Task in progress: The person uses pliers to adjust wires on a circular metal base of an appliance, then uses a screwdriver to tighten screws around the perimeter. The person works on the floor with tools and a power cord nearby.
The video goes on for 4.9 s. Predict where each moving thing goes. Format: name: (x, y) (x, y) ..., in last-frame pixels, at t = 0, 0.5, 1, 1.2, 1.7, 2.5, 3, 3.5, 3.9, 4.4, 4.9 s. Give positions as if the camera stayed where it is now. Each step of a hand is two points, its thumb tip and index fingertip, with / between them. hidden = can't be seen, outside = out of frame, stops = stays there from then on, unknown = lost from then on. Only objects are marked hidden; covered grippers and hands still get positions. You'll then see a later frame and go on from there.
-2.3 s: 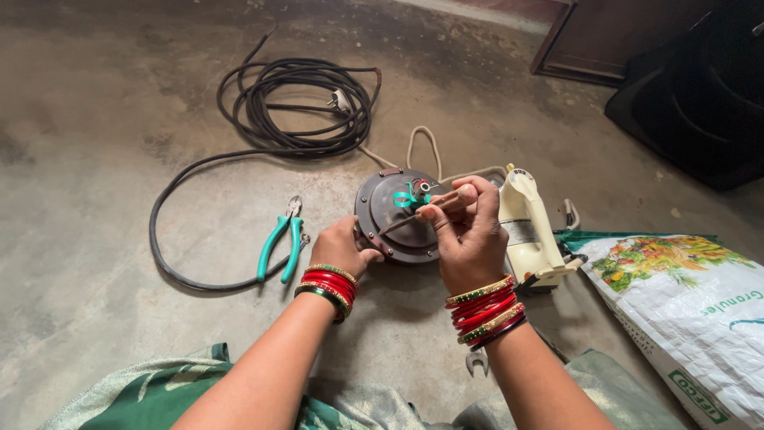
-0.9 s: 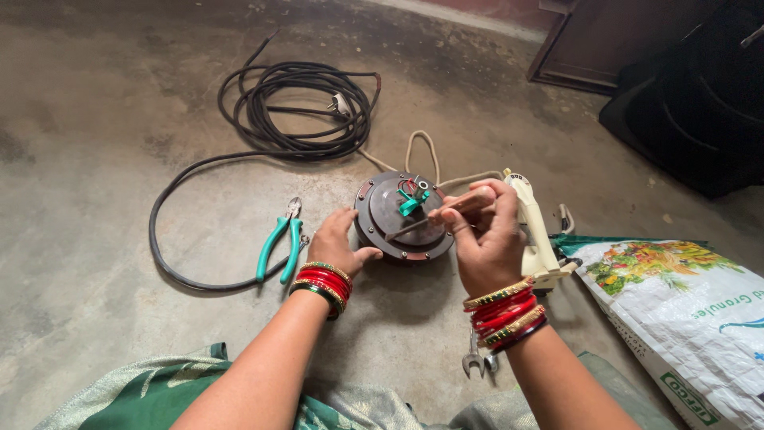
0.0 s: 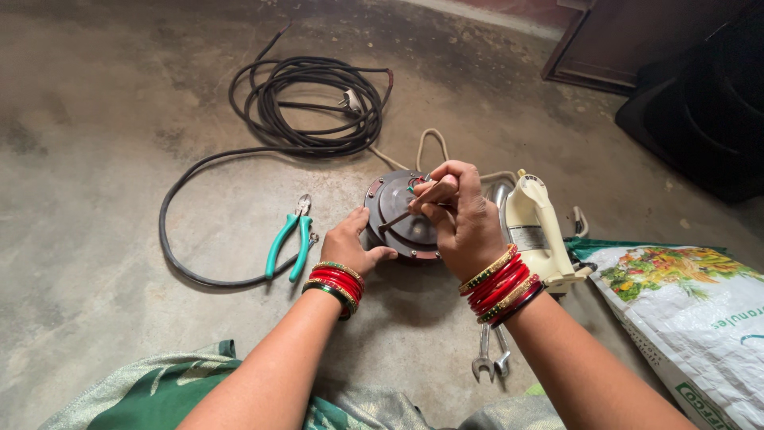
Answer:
brown-handled screwdriver: (417, 205) (410, 197) (404, 197) (407, 191) (446, 213) (444, 212) (444, 213) (435, 214) (431, 215) (424, 220) (448, 232)
right hand: (427, 202)/(439, 174) (420, 195)/(420, 168) (415, 191)/(413, 165) (412, 186)/(418, 160) (451, 208)/(461, 174) (449, 204)/(462, 174) (448, 204)/(464, 175) (433, 208)/(448, 178) (419, 211)/(440, 170) (415, 212)/(433, 181) (455, 222)/(464, 189)

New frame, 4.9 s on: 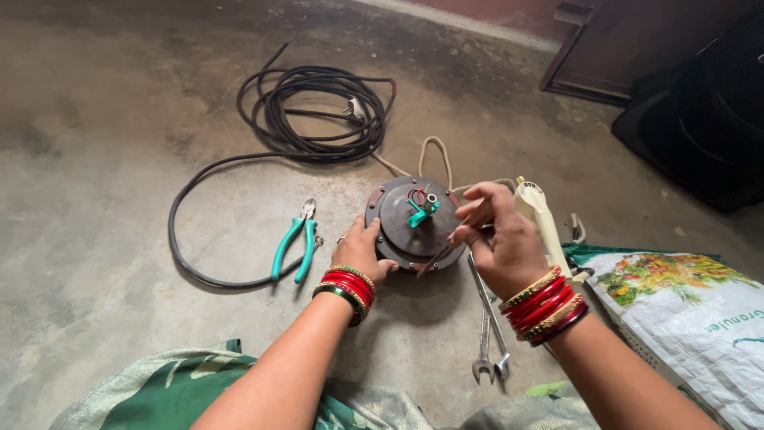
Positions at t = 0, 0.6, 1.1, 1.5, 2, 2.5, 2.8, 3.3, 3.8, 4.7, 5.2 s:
brown-handled screwdriver: (454, 239) (448, 235) (443, 233) (431, 234) (420, 235) (434, 207) (446, 239) (358, 202) (379, 207) (448, 246) (423, 295)
black-handled screwdriver: (547, 348) (547, 348) (547, 348) (547, 348) (547, 348) (547, 348) (547, 348) (547, 348) (518, 312) (471, 254) (425, 212)
left hand: (395, 268)/(375, 219) (395, 267)/(374, 218) (395, 268)/(373, 218) (396, 269)/(375, 219) (394, 271)/(376, 221) (429, 255)/(428, 238) (427, 262)/(433, 254) (362, 211)/(362, 208) (399, 230)/(390, 223) (458, 265)/(431, 223) (428, 184)/(435, 188)
right hand: (461, 229)/(470, 197) (457, 227)/(466, 195) (450, 228)/(458, 194) (431, 228)/(440, 195) (412, 224)/(423, 190) (424, 213)/(444, 188) (426, 251)/(451, 224) (513, 237)/(521, 234) (538, 340)/(550, 326) (476, 197)/(480, 188) (478, 190)/(503, 162)

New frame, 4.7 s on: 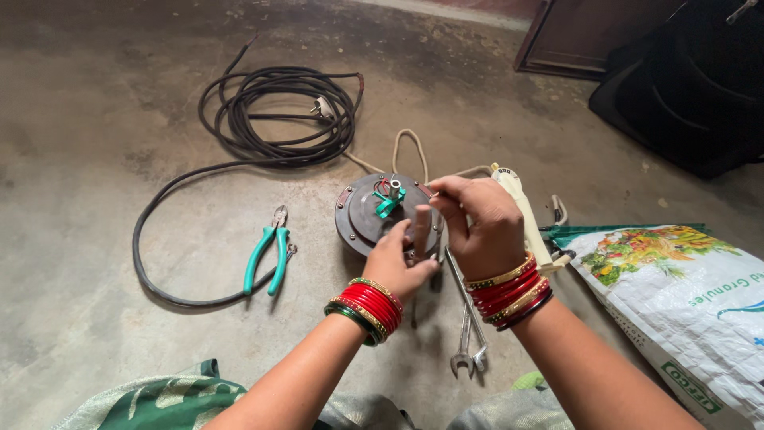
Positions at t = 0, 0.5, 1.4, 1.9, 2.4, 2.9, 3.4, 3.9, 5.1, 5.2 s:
brown-handled screwdriver: (420, 245) (391, 299) (450, 254) (450, 259) (449, 266) stops
black-handled screwdriver: (437, 253) (392, 212) (352, 199) (381, 217) (472, 214) (460, 224) (453, 225) (442, 216) stops
left hand: (432, 263)/(404, 223) (390, 184)/(399, 187) (316, 179)/(323, 179) (346, 195)/(355, 197) (380, 243)/(365, 218) (381, 275)/(365, 214) (381, 276)/(365, 215) (379, 276)/(365, 215) (376, 282)/(369, 219) (375, 282)/(369, 218)
right hand: (435, 195)/(437, 186) (435, 188)/(459, 156) (432, 301)/(438, 271) (427, 246)/(436, 217) (485, 210)/(502, 197) (478, 209)/(499, 198) (467, 211)/(486, 194) (446, 200)/(470, 187) (432, 212)/(442, 205) (431, 209)/(443, 203)

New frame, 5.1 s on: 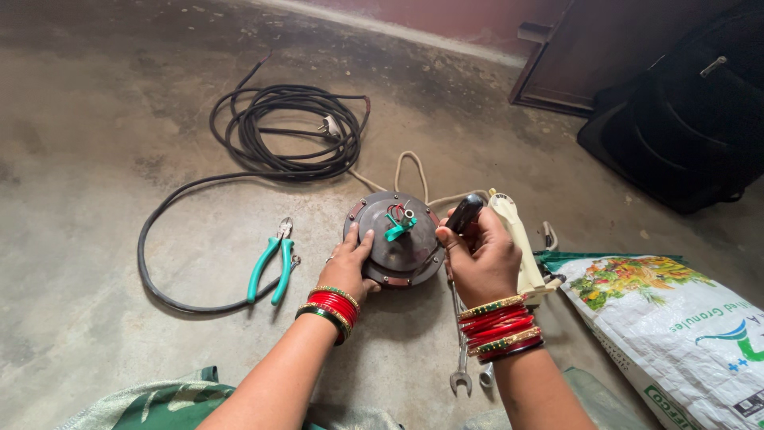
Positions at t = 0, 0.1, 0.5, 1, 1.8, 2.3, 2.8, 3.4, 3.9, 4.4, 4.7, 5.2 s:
black-handled screwdriver: (451, 233) (451, 233) (453, 230) (454, 227) (441, 236) (441, 236) (440, 231) (438, 233) (433, 233) (417, 230) (413, 232) (429, 239)
left hand: (376, 293)/(371, 230) (376, 292)/(371, 230) (378, 289)/(368, 230) (389, 285)/(377, 243) (437, 257)/(443, 251) (440, 259)/(440, 229) (431, 245)/(441, 234) (437, 252)/(438, 228) (433, 247)/(440, 224) (365, 263)/(367, 229) (371, 272)/(370, 247) (373, 276)/(380, 270)
right hand: (440, 227)/(449, 220) (439, 223)/(451, 218) (443, 221)/(459, 223) (444, 219)/(462, 219) (436, 230)/(434, 208) (437, 222)/(449, 203) (424, 227)/(443, 211) (440, 230)/(443, 200) (436, 220)/(452, 196) (440, 214)/(441, 185) (406, 219)/(432, 193) (429, 237)/(436, 213)

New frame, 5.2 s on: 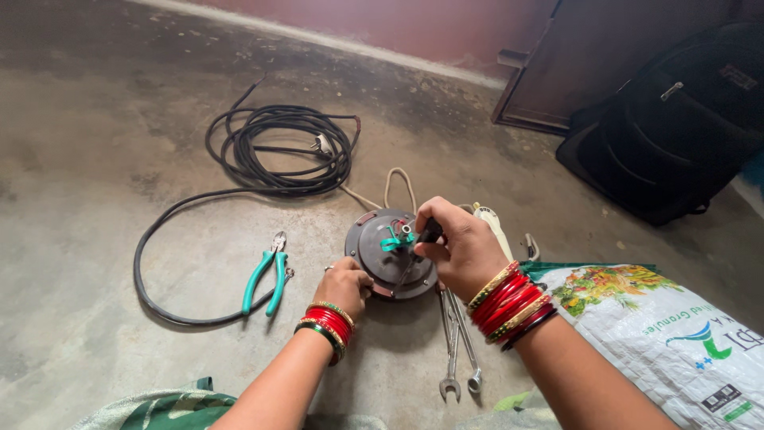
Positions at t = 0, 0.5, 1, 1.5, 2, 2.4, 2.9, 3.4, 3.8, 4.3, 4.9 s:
black-handled screwdriver: (417, 252) (432, 247) (441, 260) (440, 254) (434, 254) (433, 240) (439, 253) (448, 250) stops
left hand: (363, 290)/(371, 284) (380, 302)/(366, 268) (384, 303)/(357, 250) (384, 304)/(359, 248) (422, 269)/(424, 258) (417, 267)/(414, 256) (362, 293)/(358, 253) (364, 295)/(358, 255) (366, 296)/(359, 255) (384, 305)/(356, 259) (374, 301)/(356, 258)
right hand: (417, 250)/(423, 228) (430, 223)/(444, 209) (490, 194)/(473, 232) (455, 212)/(436, 181) (443, 216)/(422, 176) (427, 225)/(440, 223) (439, 225)/(457, 210) (458, 223)/(477, 204) (471, 227)/(477, 200) (468, 232)/(487, 210) (458, 232)/(479, 209)

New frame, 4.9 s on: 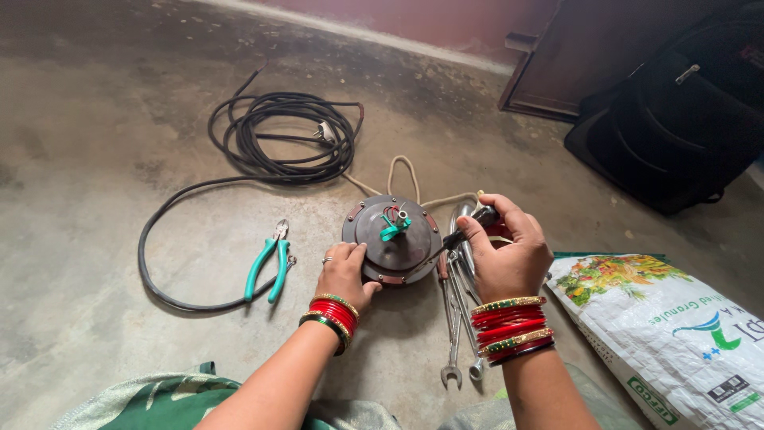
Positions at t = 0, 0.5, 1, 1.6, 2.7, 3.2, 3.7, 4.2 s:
left hand: (378, 288)/(361, 246) (372, 285)/(361, 246) (373, 284)/(361, 246) (373, 284)/(360, 245) (373, 283)/(360, 245) (373, 280)/(361, 248) (361, 246)/(352, 239) (330, 233)/(338, 245)
right hand: (462, 218)/(484, 195) (468, 221)/(490, 199) (471, 219)/(488, 197) (470, 220)/(490, 197) (483, 220)/(506, 194) (487, 226)/(506, 197) (481, 232)/(494, 203) (477, 224)/(490, 196)

